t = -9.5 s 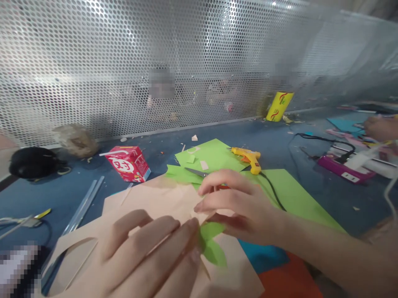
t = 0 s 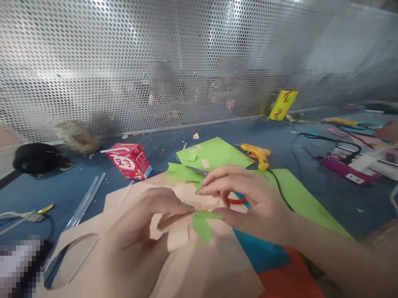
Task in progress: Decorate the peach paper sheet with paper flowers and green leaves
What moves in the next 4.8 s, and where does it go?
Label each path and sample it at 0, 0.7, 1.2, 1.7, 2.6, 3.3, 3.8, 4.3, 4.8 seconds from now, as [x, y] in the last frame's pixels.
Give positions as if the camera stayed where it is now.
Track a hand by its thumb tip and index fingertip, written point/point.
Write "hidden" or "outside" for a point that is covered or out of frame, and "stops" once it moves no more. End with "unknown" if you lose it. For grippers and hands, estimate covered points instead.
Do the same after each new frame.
peach paper flower with green leaves: [190, 220] [197, 230] [196, 230] [195, 228] [185, 199] [185, 200] [188, 199] [186, 199] [191, 203]
left hand: [185, 217]/[187, 218] [177, 227]/[190, 227] [183, 225]/[192, 226] [179, 231]/[190, 229] [185, 196]/[182, 201] [192, 197]/[188, 195] [196, 200]/[187, 195] [195, 201]/[189, 202] [180, 190]/[180, 219]
right hand: [210, 213]/[201, 197] [219, 220]/[207, 214] [218, 219]/[205, 213] [218, 219]/[205, 216] [204, 203]/[202, 198] [199, 206]/[203, 211] [197, 205]/[201, 213] [196, 204]/[200, 210] [196, 205]/[207, 212]

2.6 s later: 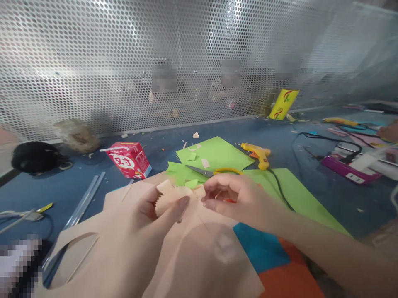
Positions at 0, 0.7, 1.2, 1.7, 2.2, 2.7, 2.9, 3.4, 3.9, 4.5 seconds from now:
peach paper flower with green leaves: [185, 199] [185, 200] [188, 198] [186, 198] [191, 202] stops
left hand: [186, 196]/[182, 201] [192, 196]/[188, 195] [196, 199]/[187, 195] [195, 201]/[189, 202] [180, 190]/[180, 218] [180, 191]/[179, 215] [180, 191]/[178, 215] [181, 197]/[178, 221] [189, 196]/[182, 214] [189, 197]/[183, 210]
right hand: [204, 202]/[202, 198] [200, 205]/[204, 210] [197, 204]/[201, 212] [196, 204]/[200, 210] [196, 204]/[207, 212] [196, 202]/[209, 211] [195, 207]/[210, 212] [200, 189]/[210, 202] [200, 194]/[209, 202] [202, 186]/[214, 199]

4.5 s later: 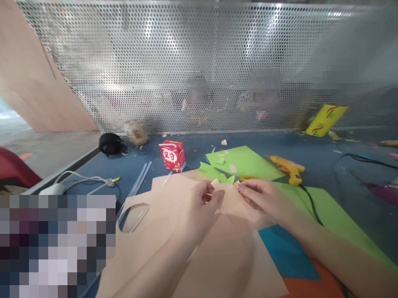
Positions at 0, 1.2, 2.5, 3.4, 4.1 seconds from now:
peach paper flower with green leaves: [226, 194] [225, 192] [223, 190] [222, 186] [225, 186]
left hand: [224, 189]/[219, 198] [218, 181]/[217, 193] [216, 177]/[216, 184] [210, 175]/[212, 184] [216, 181]/[216, 188]
right hand: [235, 184]/[244, 198] [232, 191]/[236, 199] [231, 196]/[234, 202] [234, 192]/[237, 198] [237, 188]/[236, 190]

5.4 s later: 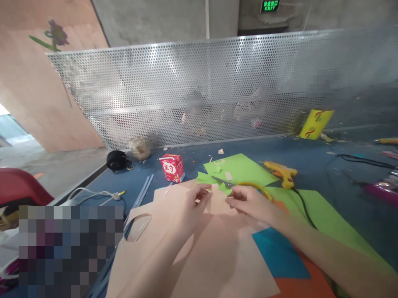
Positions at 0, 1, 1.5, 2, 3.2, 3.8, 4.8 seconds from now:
peach paper flower with green leaves: [218, 198] [223, 186] [222, 189] stops
scissors with red and yellow handles: [233, 185] [233, 185] [233, 185] [233, 185] [233, 185] [241, 190] [239, 176]
right hand: [225, 199]/[231, 204] [233, 185]/[239, 191] [231, 191]/[223, 180] [210, 236]/[200, 224] [230, 204]/[226, 207] [241, 194]/[246, 192] [248, 188]/[243, 176]

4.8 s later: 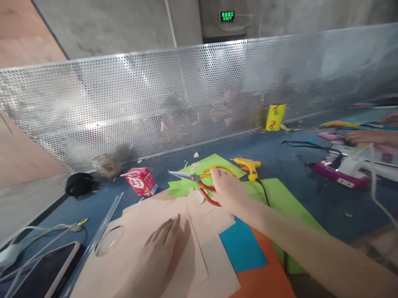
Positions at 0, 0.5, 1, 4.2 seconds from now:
scissors with red and yellow handles: [201, 180] [196, 202] [193, 206] [205, 183]
large peach paper sheet: [152, 250] [152, 250] [152, 250] [146, 239]
left hand: [167, 244]/[177, 219] [177, 240]/[183, 218] [166, 241]/[178, 217] [138, 190]/[137, 195]
right hand: [215, 190]/[210, 179] [186, 210]/[191, 209] [182, 220]/[192, 212] [193, 192]/[205, 190]

